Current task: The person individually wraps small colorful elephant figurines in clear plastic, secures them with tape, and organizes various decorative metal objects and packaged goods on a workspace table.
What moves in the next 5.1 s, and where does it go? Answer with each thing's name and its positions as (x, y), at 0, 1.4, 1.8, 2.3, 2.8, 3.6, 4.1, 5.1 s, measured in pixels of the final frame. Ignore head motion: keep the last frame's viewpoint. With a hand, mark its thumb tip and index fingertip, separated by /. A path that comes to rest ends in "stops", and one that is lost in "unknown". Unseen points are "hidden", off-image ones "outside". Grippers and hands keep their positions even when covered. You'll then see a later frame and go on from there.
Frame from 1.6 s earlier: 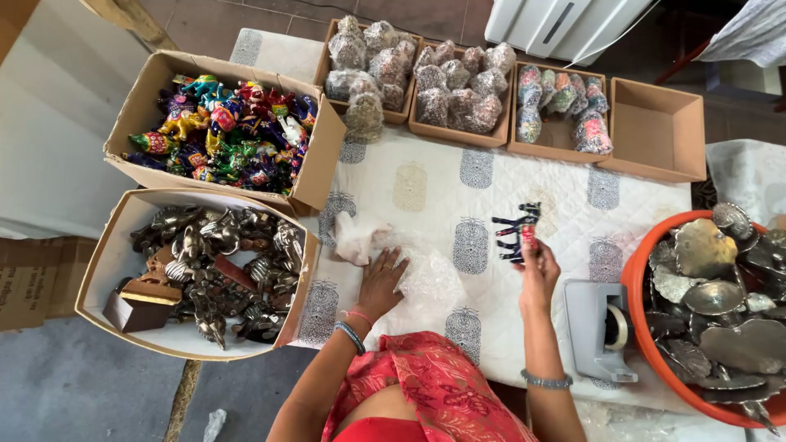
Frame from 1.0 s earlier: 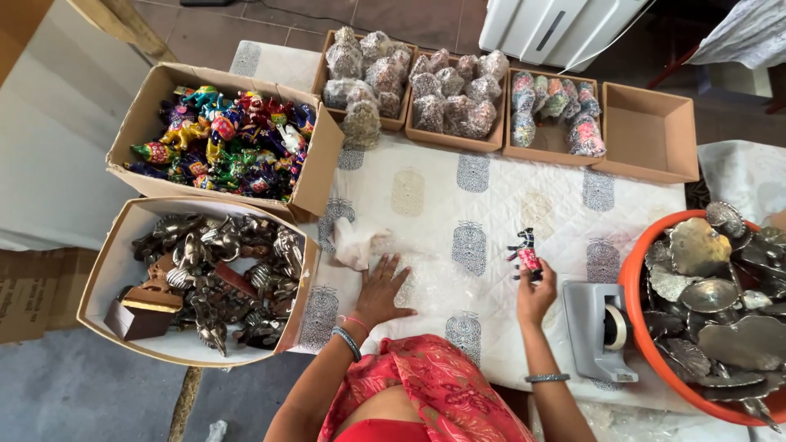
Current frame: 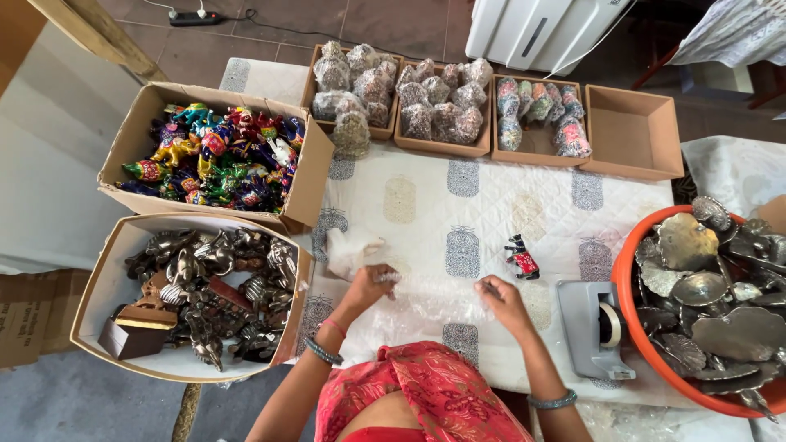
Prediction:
black and red animal figurine: (522, 258) (522, 258) (522, 258) (522, 258) (522, 258) (519, 259) (433, 291) (458, 262)
clear bubble wrap sheet: (432, 295) (445, 271) (445, 276) (447, 285) (443, 286) (449, 280) (409, 271) (435, 274)
left hand: (396, 282)/(397, 276) (420, 301)/(418, 259) (419, 302)/(417, 258) (418, 306)/(416, 261) (418, 306)/(420, 254) (417, 308)/(419, 255) (403, 290)/(398, 256) (418, 306)/(418, 254)
right hand: (478, 287)/(477, 291) (471, 282)/(476, 282) (475, 284)/(479, 284) (490, 286)/(497, 283) (440, 310)/(435, 302) (521, 271)/(542, 252) (444, 288)/(434, 283) (471, 264)/(466, 259)

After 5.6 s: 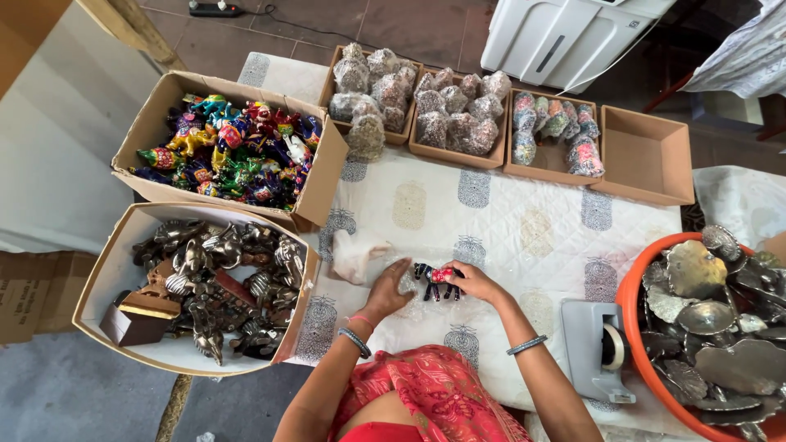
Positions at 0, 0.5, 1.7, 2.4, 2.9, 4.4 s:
clear bubble wrap sheet: (427, 285) (429, 284) (441, 294) (435, 290) (430, 288) (427, 294)
left hand: (415, 294)/(410, 258) (401, 275)/(387, 254) (424, 293)/(436, 263) (423, 299)/(432, 280) (398, 269)/(400, 267) (409, 291)/(403, 283)
right hand: (444, 278)/(442, 272) (447, 276)/(450, 264) (461, 298)/(457, 292) (444, 281)/(448, 272) (445, 284)/(450, 272) (455, 297)/(437, 276)

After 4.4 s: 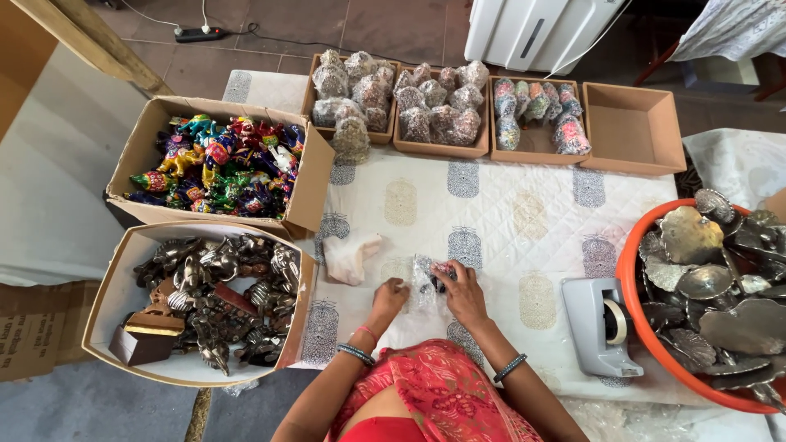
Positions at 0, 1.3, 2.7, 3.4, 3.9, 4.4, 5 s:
clear bubble wrap sheet: (425, 289) (437, 285) (437, 283) (438, 289) (438, 281) (438, 280) (443, 276)
left hand: (408, 287)/(402, 280) (431, 292)/(436, 271) (429, 279)/(443, 269) (429, 280)/(439, 276) (428, 281)/(436, 277) (431, 279)/(433, 274) (435, 281)/(432, 279)
right hand: (452, 288)/(432, 269) (435, 288)/(438, 269) (440, 305)/(442, 281) (454, 326)/(451, 295) (441, 278)/(441, 272) (445, 281)/(444, 271) (443, 284)/(446, 260)

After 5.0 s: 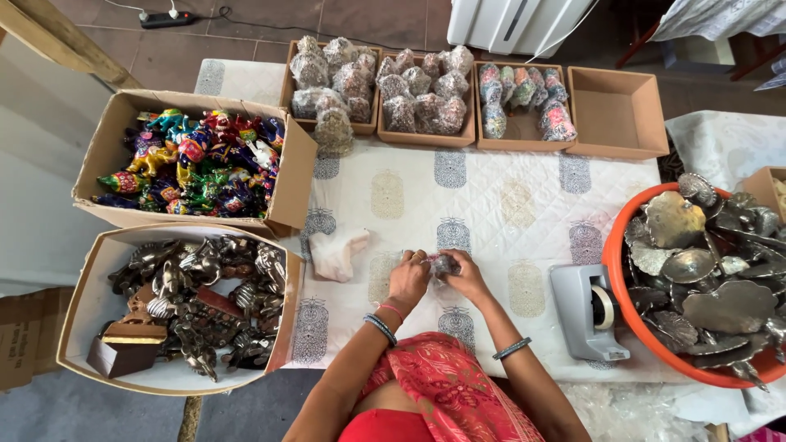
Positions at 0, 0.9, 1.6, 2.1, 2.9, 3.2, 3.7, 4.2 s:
black and red animal figurine: (438, 265) (434, 265) (430, 273) (433, 271) (414, 276) (408, 271) (407, 270) (412, 277)
clear bubble wrap sheet: (437, 269) (429, 267) (426, 275) (431, 273) (414, 276) (408, 271) (407, 270) (412, 277)
left hand: (430, 275)/(427, 273) (422, 286)/(419, 285) (416, 269)/(409, 270) (422, 272)/(410, 269) (414, 278)/(408, 264) stops
right hand: (438, 276)/(439, 252) (431, 268)/(439, 254) (432, 276)/(442, 261) (439, 274)/(445, 258) (429, 272)/(432, 255) (412, 274)/(416, 262) (413, 269)/(423, 267) (432, 268)/(435, 258)

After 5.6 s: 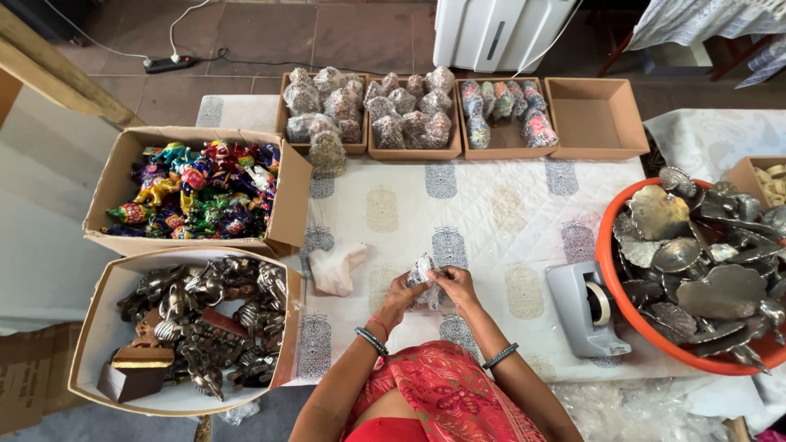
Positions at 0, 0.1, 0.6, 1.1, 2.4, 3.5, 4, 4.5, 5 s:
black and red animal figurine: (425, 280) (426, 280) (427, 283) (427, 288) (426, 288) (426, 285) (429, 277) (440, 277) (439, 275)
clear bubble wrap sheet: (425, 280) (426, 280) (427, 283) (427, 288) (425, 288) (425, 285) (429, 277) (440, 277) (439, 275)
left hand: (430, 284)/(426, 273) (428, 281)/(422, 273) (425, 279)/(427, 278) (430, 285)/(429, 282) (424, 284)/(422, 284) (423, 285)/(421, 284) (430, 275)/(424, 271) (439, 270)/(430, 269) (437, 267)/(432, 266)
right hand: (428, 274)/(434, 279) (429, 275)/(435, 278) (430, 275)/(433, 277) (433, 281)/(435, 286) (427, 297)/(434, 277) (430, 287)/(438, 273) (560, 328)/(559, 321) (624, 342)/(624, 339) (618, 339)/(621, 338)

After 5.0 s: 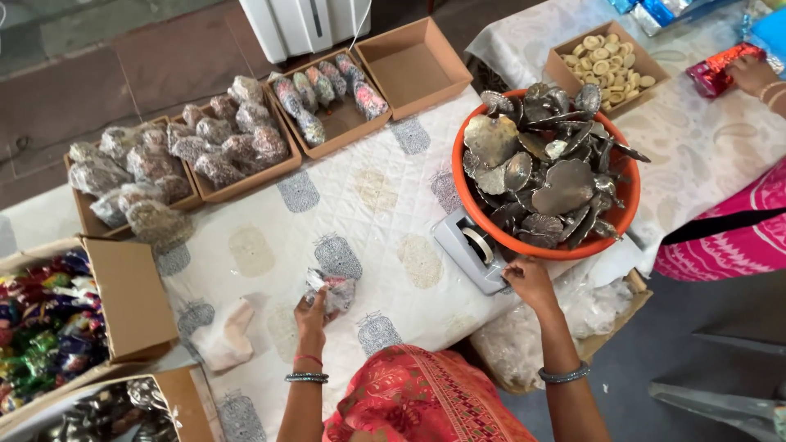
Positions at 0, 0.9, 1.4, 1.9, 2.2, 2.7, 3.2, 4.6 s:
piece of clear tape: (502, 270) (516, 286) (442, 289) (317, 285) (320, 286) (342, 284) hidden hidden
right hand: (502, 273)/(506, 270) (514, 286)/(515, 287) (441, 296)/(448, 300) (315, 284)/(324, 283) (318, 285)/(331, 284) (345, 287)/(353, 283) (329, 317)/(324, 297) (331, 292)/(327, 276)

